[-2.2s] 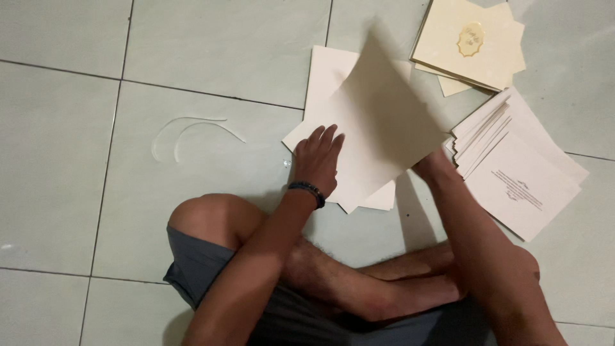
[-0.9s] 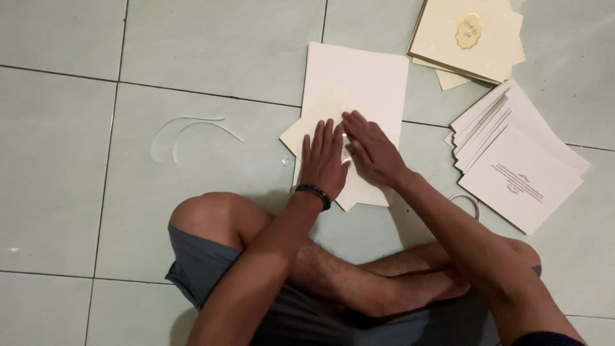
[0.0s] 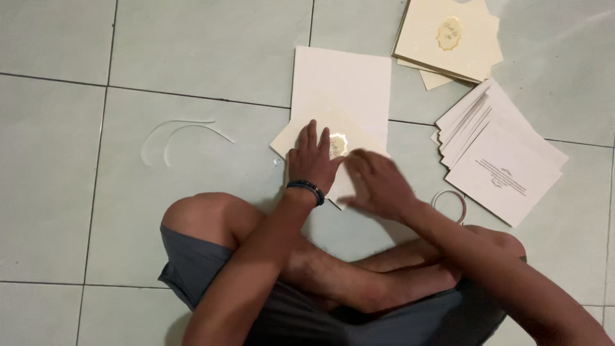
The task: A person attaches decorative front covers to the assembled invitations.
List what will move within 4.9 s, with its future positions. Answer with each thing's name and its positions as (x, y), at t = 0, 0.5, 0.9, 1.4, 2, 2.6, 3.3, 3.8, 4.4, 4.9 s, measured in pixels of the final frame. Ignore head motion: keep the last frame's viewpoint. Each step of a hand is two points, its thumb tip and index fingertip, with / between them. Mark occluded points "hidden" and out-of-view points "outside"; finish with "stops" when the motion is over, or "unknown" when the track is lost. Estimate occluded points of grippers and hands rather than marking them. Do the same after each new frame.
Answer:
cream card cover with gold emblem: (329, 147) (329, 157) (328, 149) (334, 142) (339, 116) stops
left hand: (343, 157)/(325, 130) (297, 134)/(291, 122) (276, 116)/(275, 104) (286, 138)/(283, 120) (328, 160)/(326, 129) (330, 170)/(324, 136) (327, 169)/(323, 139) (328, 171)/(323, 138) (327, 162)/(326, 142) (342, 163)/(346, 146)
right hand: (342, 200)/(347, 157) (333, 212)/(338, 175) (368, 181)/(374, 185) (395, 152)/(386, 147) (400, 97)/(409, 85) (384, 139)/(385, 133) (383, 140)/(384, 137) (383, 138)/(387, 135) (386, 137)/(387, 132) (386, 137)/(392, 135)

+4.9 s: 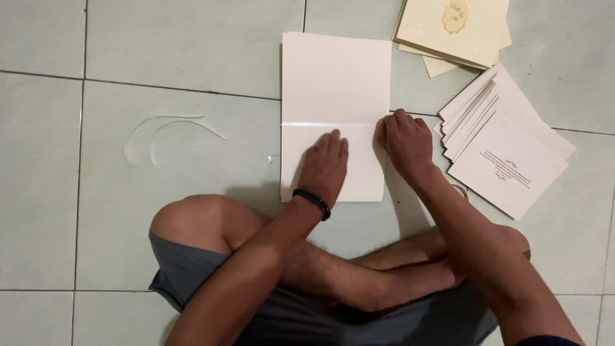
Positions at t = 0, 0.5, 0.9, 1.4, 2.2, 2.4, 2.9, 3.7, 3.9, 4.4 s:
cream card cover with gold emblem: (335, 119) (335, 119) (335, 118) (335, 119) (335, 118) (336, 118) (340, 99) stops
white printed invitation insert: (508, 165) (508, 165) (508, 165) (508, 165) (508, 165) (508, 165) (513, 176) (380, 183) (357, 180) (333, 174)
thin white tape backing strip: (332, 125) (333, 125) (333, 124) (331, 124) (76, 201) (75, 196) stops
left hand: (340, 158)/(344, 140) (354, 180)/(359, 148) (354, 180)/(358, 147) (354, 180)/(358, 148) (353, 180)/(356, 149) (353, 177)/(355, 149) (351, 165)/(359, 150) (321, 141)/(324, 137) (305, 134)/(310, 133) (284, 132)/(285, 127)
right hand: (385, 129)/(392, 127) (393, 130)/(392, 122) (392, 136)/(391, 131) (384, 138)/(386, 131) (178, 181)/(169, 160) (408, 123)/(400, 97) (545, 176)/(571, 192) (435, 156)/(436, 144) (414, 138)/(411, 132) (379, 142)/(379, 139)

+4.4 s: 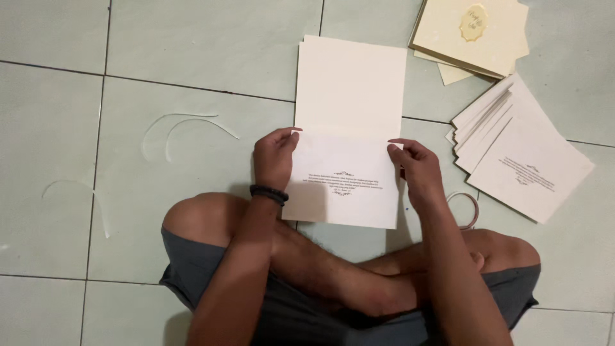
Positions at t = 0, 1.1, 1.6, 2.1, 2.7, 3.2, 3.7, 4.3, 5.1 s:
white printed invitation insert: (343, 180) (356, 166) (355, 169) (361, 184) (348, 189) (352, 177) (355, 181) (356, 182) (355, 175)
left hand: (295, 135)/(296, 131) (295, 139)/(293, 131) (292, 140)/(295, 135) (297, 148)/(292, 143) (290, 158)/(285, 150) (301, 144)/(300, 143) (302, 148)/(302, 147) (302, 149)/(303, 150) (300, 143)/(302, 149)
right hand: (390, 149)/(389, 146) (397, 148)/(397, 146) (395, 150)/(395, 150) (401, 159)/(399, 155) (396, 158)/(391, 160) (399, 152)/(397, 160) (400, 156)/(399, 167) (403, 155)/(401, 166) (401, 150)/(398, 159)

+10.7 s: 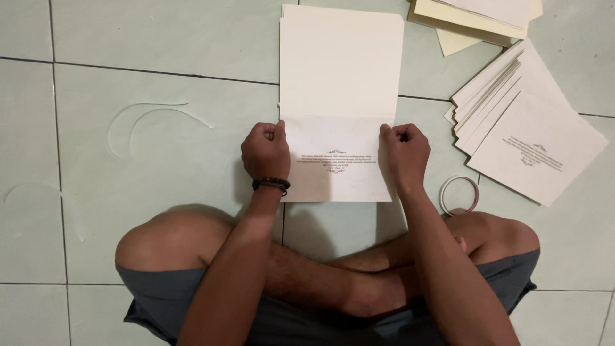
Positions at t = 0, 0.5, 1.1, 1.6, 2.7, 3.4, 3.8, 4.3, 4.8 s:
cream card cover with gold emblem: (340, 79) (340, 79) (340, 79) (340, 79) (340, 88) (370, 76) (383, 81) (335, 94) (386, 114)
white printed invitation insert: (336, 160) (334, 159) (335, 156) (334, 158) (333, 156) (325, 154) (330, 150) (303, 123) (320, 129)
left hand: (276, 123)/(277, 131) (282, 122)/(277, 110) (335, 149)/(337, 122) (320, 148)/(306, 119) (289, 121)/(278, 107) (291, 102)/(292, 90) (282, 109)/(269, 99) (272, 102)/(268, 102) (289, 121)/(279, 97)
right hand: (387, 128)/(388, 137) (379, 131)/(376, 116) (342, 155)/(338, 119) (378, 155)/(377, 123) (382, 144)/(385, 117) (393, 131)/(404, 106) (385, 130)/(385, 129) (374, 153)/(361, 118) (387, 137)/(378, 117)

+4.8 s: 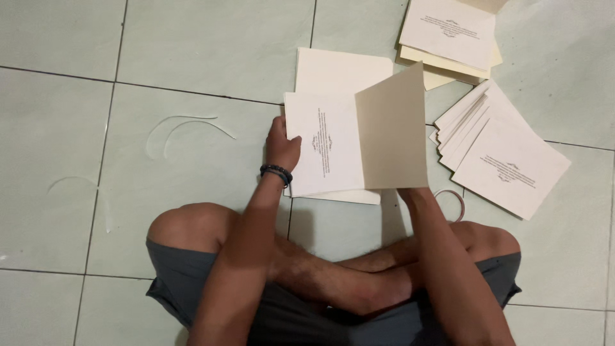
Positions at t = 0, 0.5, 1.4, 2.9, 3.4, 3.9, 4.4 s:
cream card cover with gold emblem: (380, 133) (327, 147) (325, 147) (323, 143) (317, 146) (320, 146) (323, 145)
left hand: (298, 136)/(290, 117) (289, 132)/(293, 126) (291, 139)/(284, 129) (351, 161)/(353, 134) (351, 165)/(348, 138) stops
right hand: (380, 150)/(373, 135) (334, 156)/(349, 121) (317, 157)/(337, 127) (360, 149)/(364, 147) (348, 108)/(355, 111) (353, 117)/(361, 122) (371, 179)/(378, 181)

